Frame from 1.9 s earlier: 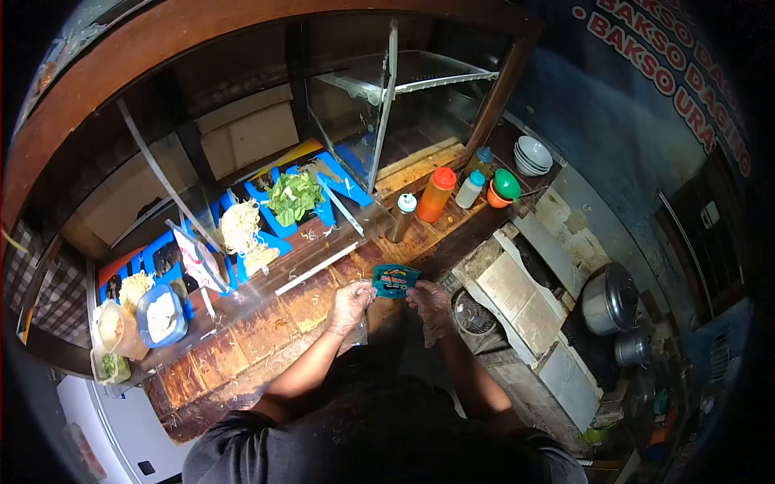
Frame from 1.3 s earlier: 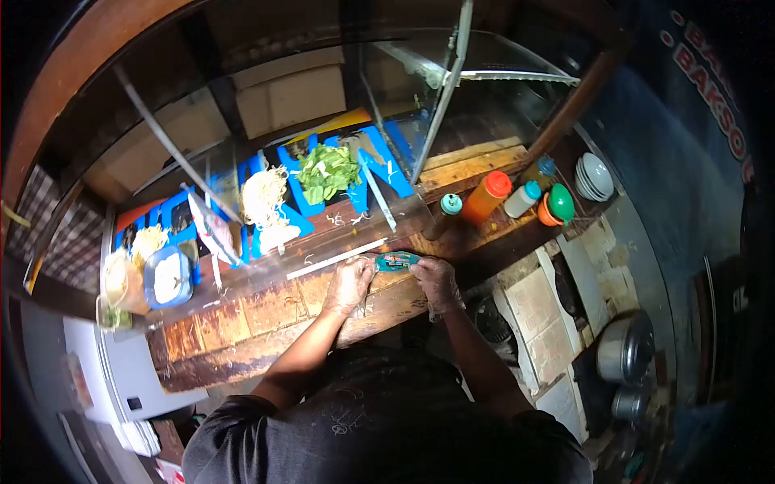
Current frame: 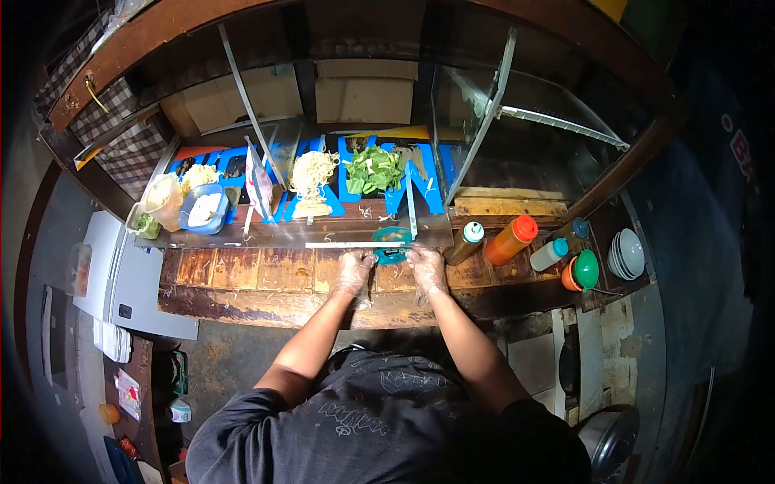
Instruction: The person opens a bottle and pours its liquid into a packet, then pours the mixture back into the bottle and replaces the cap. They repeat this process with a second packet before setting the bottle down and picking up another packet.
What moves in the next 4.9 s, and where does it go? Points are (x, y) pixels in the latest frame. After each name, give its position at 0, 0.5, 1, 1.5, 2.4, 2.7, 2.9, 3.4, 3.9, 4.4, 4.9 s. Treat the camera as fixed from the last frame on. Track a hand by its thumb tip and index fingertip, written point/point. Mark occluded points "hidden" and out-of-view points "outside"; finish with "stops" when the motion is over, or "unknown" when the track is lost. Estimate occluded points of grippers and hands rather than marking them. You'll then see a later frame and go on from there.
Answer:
brown sauce squeeze bottle: (461, 248) (461, 248) (461, 248) (460, 249) (464, 265) (460, 267) (452, 275) (448, 276) (447, 269) stops
pale turquoise nozzle cap: (473, 231) (473, 231) (473, 231) (473, 234) (485, 239) (478, 244) (465, 259) (460, 262) stops
left hand: (373, 255)/(370, 255) (370, 256)/(364, 253) (437, 272)/(429, 251) (454, 257)/(449, 236) (449, 264)/(453, 254) (445, 268)/(448, 254) (441, 280)/(443, 261) (443, 282)/(444, 255) (453, 281)/(456, 249) stops
right hand: (406, 251)/(406, 243) (409, 260)/(413, 252) (462, 267)/(472, 259) (456, 260)/(466, 243) (467, 273)/(471, 255) (462, 277)/(465, 258) (451, 286)/(456, 269) (458, 284)/(474, 264) (455, 272)/(468, 260) (451, 269)/(465, 263) (454, 274)/(463, 255)

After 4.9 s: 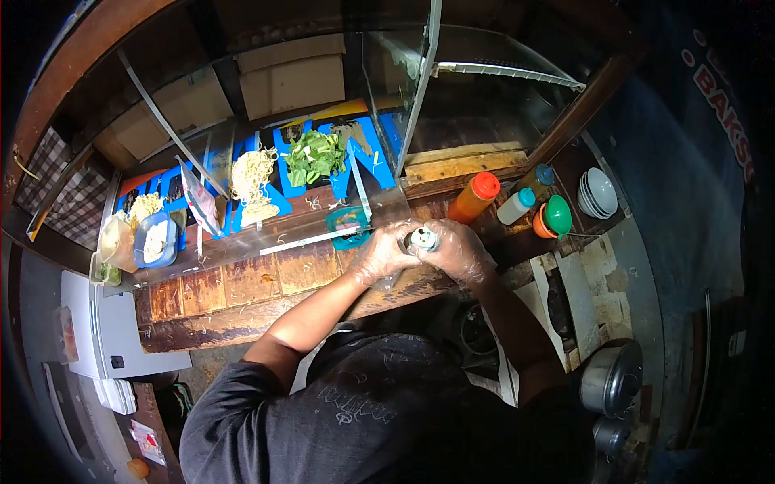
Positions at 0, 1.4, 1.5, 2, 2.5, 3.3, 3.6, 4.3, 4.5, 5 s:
left hand: (423, 262)/(419, 225) (427, 261)/(424, 226) (428, 261)/(425, 226) (429, 267)/(432, 234) (426, 268)/(421, 223) (393, 270)/(387, 230) (396, 266)/(390, 230) (361, 242)/(369, 231) (351, 239)/(355, 231) (357, 239)/(350, 222)
right hand: (418, 250)/(424, 228) (417, 250)/(433, 232) (417, 250)/(431, 231) (429, 258)/(427, 234) (427, 256)/(433, 228) (425, 266)/(438, 237) (423, 266)/(438, 236) (391, 309)/(397, 283) (379, 310)/(386, 291) (381, 312)/(374, 309)

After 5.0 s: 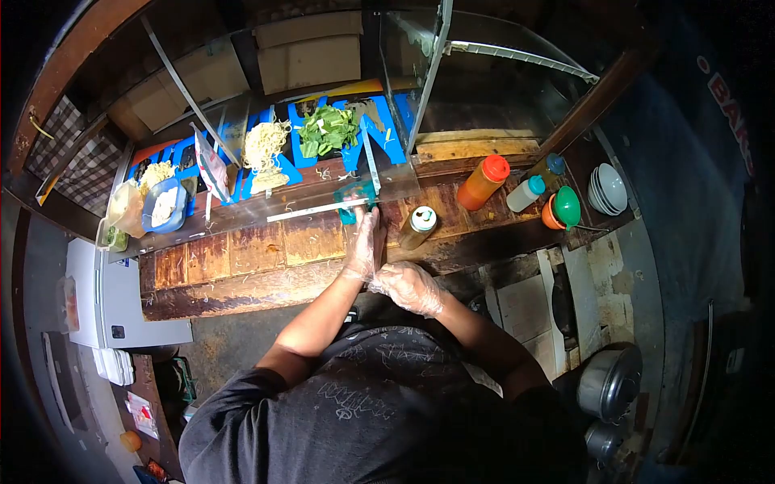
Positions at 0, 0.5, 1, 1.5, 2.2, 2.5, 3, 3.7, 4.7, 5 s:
left hand: (365, 211)/(359, 196) (375, 236)/(375, 218) (452, 288)/(446, 270) (462, 289)/(461, 282) (417, 237)/(410, 199) (421, 239)/(420, 201) stops
right hand: (383, 285)/(377, 281) (424, 271)/(418, 258) (496, 224)/(479, 217) (508, 219)/(495, 205) (421, 228)/(435, 204) (416, 226)/(429, 209) (417, 226)/(422, 194) (416, 224)/(429, 189) (410, 228)/(434, 194) (416, 232)/(430, 193)

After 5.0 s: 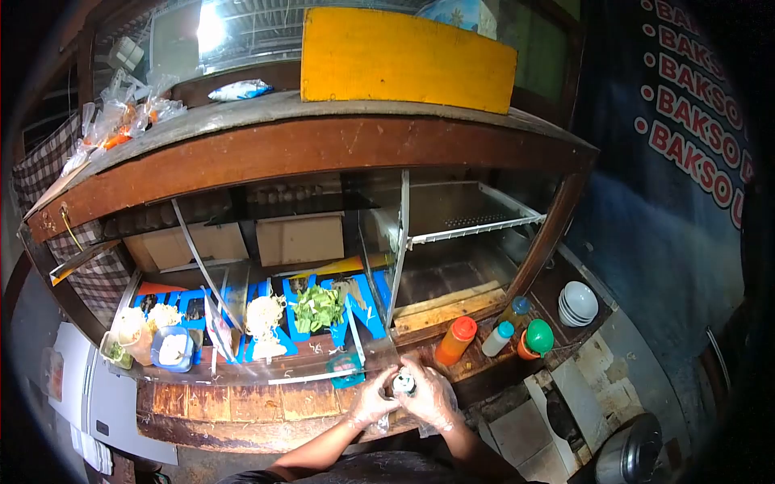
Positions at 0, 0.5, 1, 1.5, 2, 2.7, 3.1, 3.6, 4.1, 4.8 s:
pale turquoise nozzle cap: (403, 382) (403, 381) (403, 381) (404, 382) (405, 382) (404, 381) (404, 381) (409, 380) (424, 380) (443, 386)
right hand: (397, 393)/(406, 362) (394, 391)/(405, 359) (396, 393)/(405, 360) (399, 391)/(405, 364) (398, 390)/(407, 369) (396, 389)/(407, 364) (395, 393)/(407, 366) (403, 387)/(413, 367) (416, 389)/(424, 368) (436, 393)/(445, 375)

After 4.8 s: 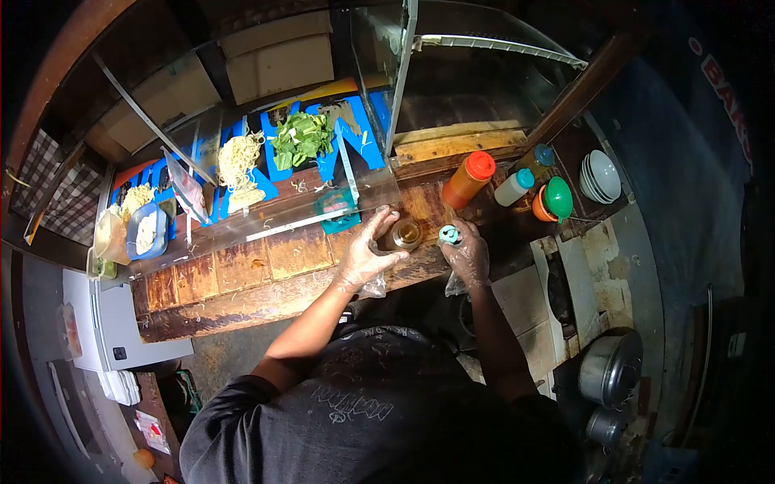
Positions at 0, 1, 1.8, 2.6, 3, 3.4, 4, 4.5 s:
teal soy sauce packet: (338, 211) (338, 211) (338, 211) (336, 226) (338, 254) (359, 253) (408, 249) (418, 249)
left hand: (405, 257)/(387, 208) (340, 248)/(324, 225) (319, 233)/(306, 212) (321, 239)/(310, 214) (318, 278)/(305, 251) (340, 287)/(343, 273) (390, 281)/(392, 256) (389, 274)/(389, 248)
right hand: (443, 244)/(454, 222) (449, 246)/(465, 228) (337, 246)/(348, 218) (345, 237)/(348, 221) (349, 268)/(351, 251) (373, 275)/(380, 252) (421, 275)/(425, 247) (418, 281)/(426, 239)

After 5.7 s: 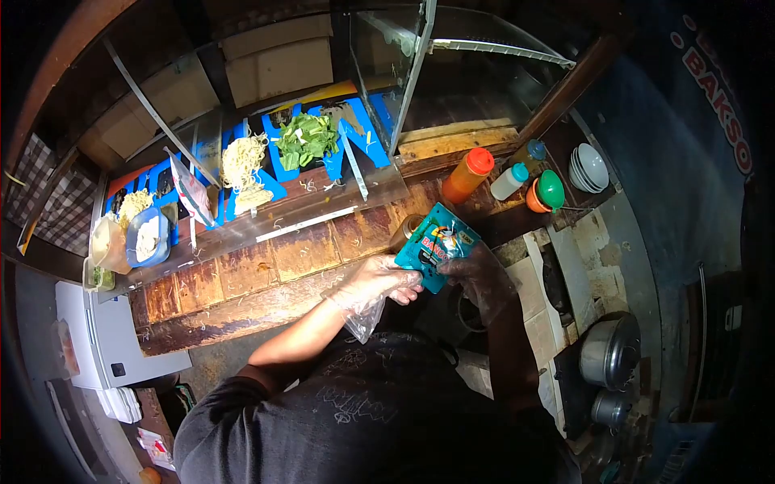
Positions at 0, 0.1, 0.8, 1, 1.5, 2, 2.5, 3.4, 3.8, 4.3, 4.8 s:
left hand: (413, 274)/(418, 275) (414, 273)/(419, 276) (422, 266)/(430, 268) (427, 265)/(433, 266) (429, 265)/(433, 263) (420, 261)/(425, 262) (420, 267)/(425, 265) (424, 261)/(426, 259) stops
right hand: (445, 266)/(441, 240) (447, 264)/(440, 241) (440, 266)/(435, 249) (443, 266)/(438, 249) (447, 264)/(441, 252) (443, 263)/(433, 248) (451, 246)/(445, 238) (446, 250)/(443, 236) (440, 253)/(436, 236) stops

